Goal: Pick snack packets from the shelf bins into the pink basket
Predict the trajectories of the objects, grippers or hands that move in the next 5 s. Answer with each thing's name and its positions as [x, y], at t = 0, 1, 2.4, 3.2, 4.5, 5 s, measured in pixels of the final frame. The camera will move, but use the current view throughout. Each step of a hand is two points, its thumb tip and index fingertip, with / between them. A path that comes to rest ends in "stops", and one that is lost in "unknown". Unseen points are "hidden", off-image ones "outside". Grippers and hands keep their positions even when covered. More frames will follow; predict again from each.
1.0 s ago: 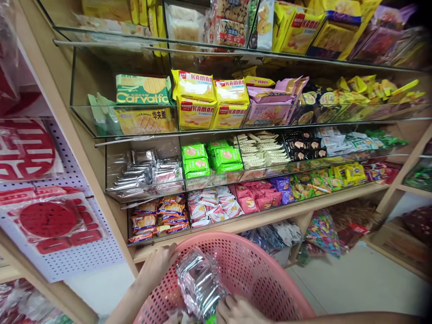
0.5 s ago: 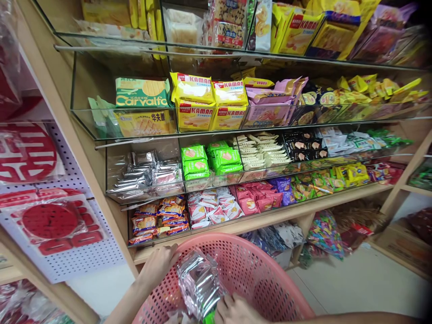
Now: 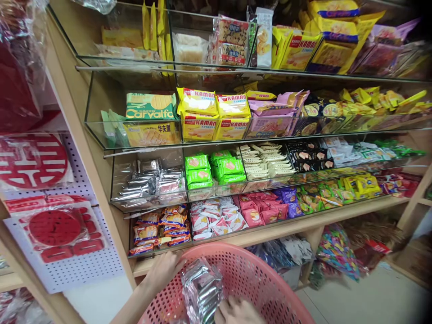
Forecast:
pink plastic basket: [226, 292] [227, 288] [224, 309] [226, 310] [228, 298] [228, 293]
green snack packet: [199, 176] [199, 173] [231, 281] outside outside outside

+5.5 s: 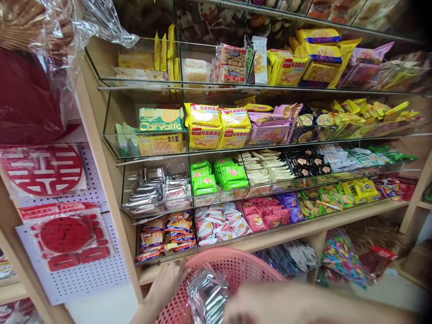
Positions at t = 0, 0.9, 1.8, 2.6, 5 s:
pink plastic basket: [229, 286] [236, 295] [238, 295] [238, 306] [240, 316]
green snack packet: [204, 182] [204, 182] [205, 177] [222, 187] outside

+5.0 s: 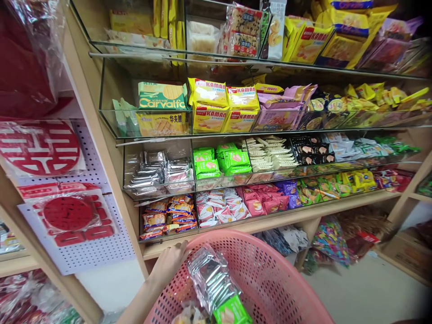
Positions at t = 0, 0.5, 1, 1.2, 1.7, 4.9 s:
pink plastic basket: [236, 286] [237, 283] [234, 275] stops
green snack packet: [207, 167] [207, 167] [207, 167] [207, 167] [206, 166] [232, 299]

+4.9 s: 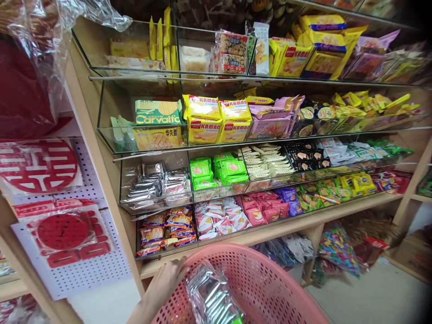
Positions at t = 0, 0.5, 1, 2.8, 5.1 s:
pink plastic basket: [238, 293] [238, 289] [231, 277] [239, 288] [235, 294]
green snack packet: [203, 179] [203, 179] [203, 179] [207, 178] [234, 323]

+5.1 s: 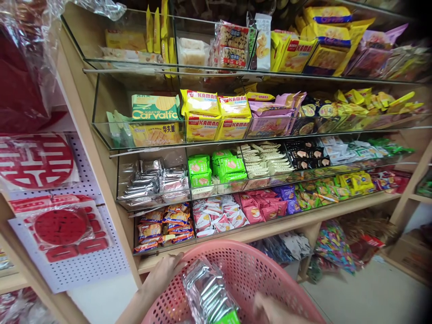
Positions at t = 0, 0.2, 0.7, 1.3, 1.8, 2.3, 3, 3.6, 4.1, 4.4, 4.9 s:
pink plastic basket: [231, 290] [229, 288] [228, 278] [228, 282] [229, 283] [227, 301] [228, 295] [229, 289] [230, 287] [231, 286] [230, 283]
green snack packet: [199, 167] [199, 167] [199, 167] [199, 167] [199, 165] [216, 210] [218, 318] [222, 315] [223, 310] [223, 310] hidden
left hand: [185, 260]/[183, 267] [186, 261]/[183, 265] [187, 260]/[185, 261] stops

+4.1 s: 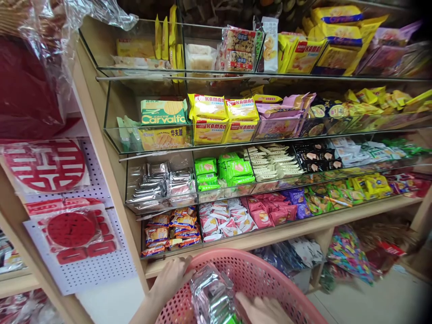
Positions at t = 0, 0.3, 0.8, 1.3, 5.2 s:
right hand: outside/[238, 286] [230, 222]/[227, 214] [220, 186]/[221, 186] [217, 175]/[218, 178] unknown

